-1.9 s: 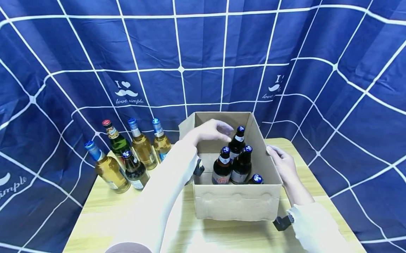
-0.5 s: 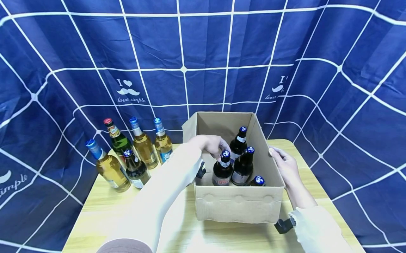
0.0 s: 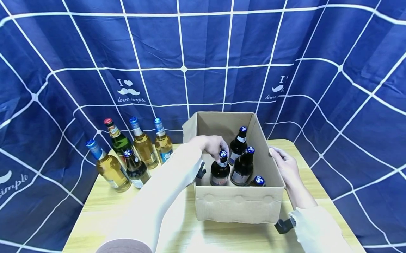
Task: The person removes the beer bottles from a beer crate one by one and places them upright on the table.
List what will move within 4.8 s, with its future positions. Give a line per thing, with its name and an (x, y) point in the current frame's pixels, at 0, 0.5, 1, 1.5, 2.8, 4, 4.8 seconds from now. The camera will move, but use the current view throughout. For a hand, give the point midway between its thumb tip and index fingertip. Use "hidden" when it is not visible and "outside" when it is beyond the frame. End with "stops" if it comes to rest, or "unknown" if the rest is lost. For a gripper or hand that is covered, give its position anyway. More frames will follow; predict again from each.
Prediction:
dark brown beer bottle with blue cap: (220, 170) (220, 169) (230, 165) (235, 158) (156, 156) (164, 170) (163, 163)
left hand: (229, 160) (232, 155) (243, 150) (243, 137) (159, 136) (168, 156) (211, 116)

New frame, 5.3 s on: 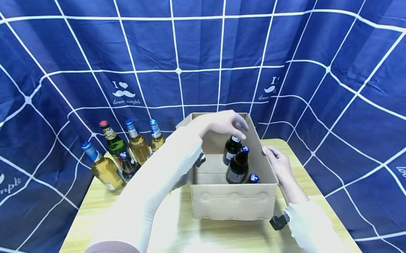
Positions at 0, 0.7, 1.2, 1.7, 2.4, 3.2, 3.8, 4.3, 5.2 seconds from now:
dark brown beer bottle with blue cap: (252, 180) (252, 180) (253, 180) (250, 181) (239, 179) (230, 147) (178, 118) (133, 160) (100, 198)
left hand: (253, 134) (261, 179) (259, 183) (257, 186) (249, 181) (243, 120) (176, 82) (130, 132) (94, 183)

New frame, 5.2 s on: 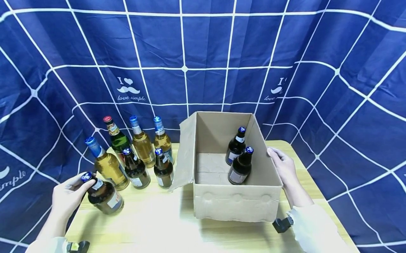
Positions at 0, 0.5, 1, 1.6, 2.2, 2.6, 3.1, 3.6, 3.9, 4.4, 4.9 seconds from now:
left hand: (97, 179) (92, 179) (91, 182) (70, 156) (148, 102) (221, 109) (255, 133) (257, 152) (253, 156) (252, 159) (251, 161)

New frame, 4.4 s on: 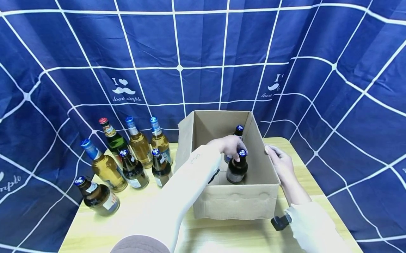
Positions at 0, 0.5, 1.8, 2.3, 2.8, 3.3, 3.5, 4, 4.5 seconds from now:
dark brown beer bottle with blue cap: (237, 167) (238, 168) (230, 146) (197, 108) (143, 144) (132, 186) (130, 192) stops
left hand: (250, 158) (249, 159) (240, 119) (193, 68) (136, 110) (128, 167) (127, 175) stops

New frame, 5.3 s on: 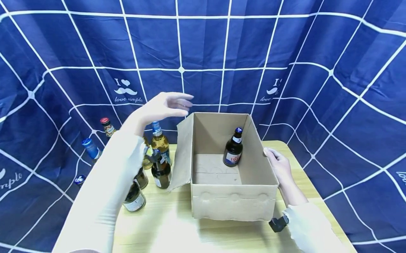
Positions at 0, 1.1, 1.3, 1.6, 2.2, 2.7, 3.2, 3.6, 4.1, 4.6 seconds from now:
dark brown beer bottle with blue cap: (233, 148) (233, 148) (233, 148) (233, 147) (233, 148) (232, 151) (231, 152) (226, 165) (229, 145) (217, 109)
left hand: (196, 105) (242, 124) (244, 128) (245, 131) (245, 133) (243, 145) (242, 147) (242, 147) (245, 123) (227, 72)

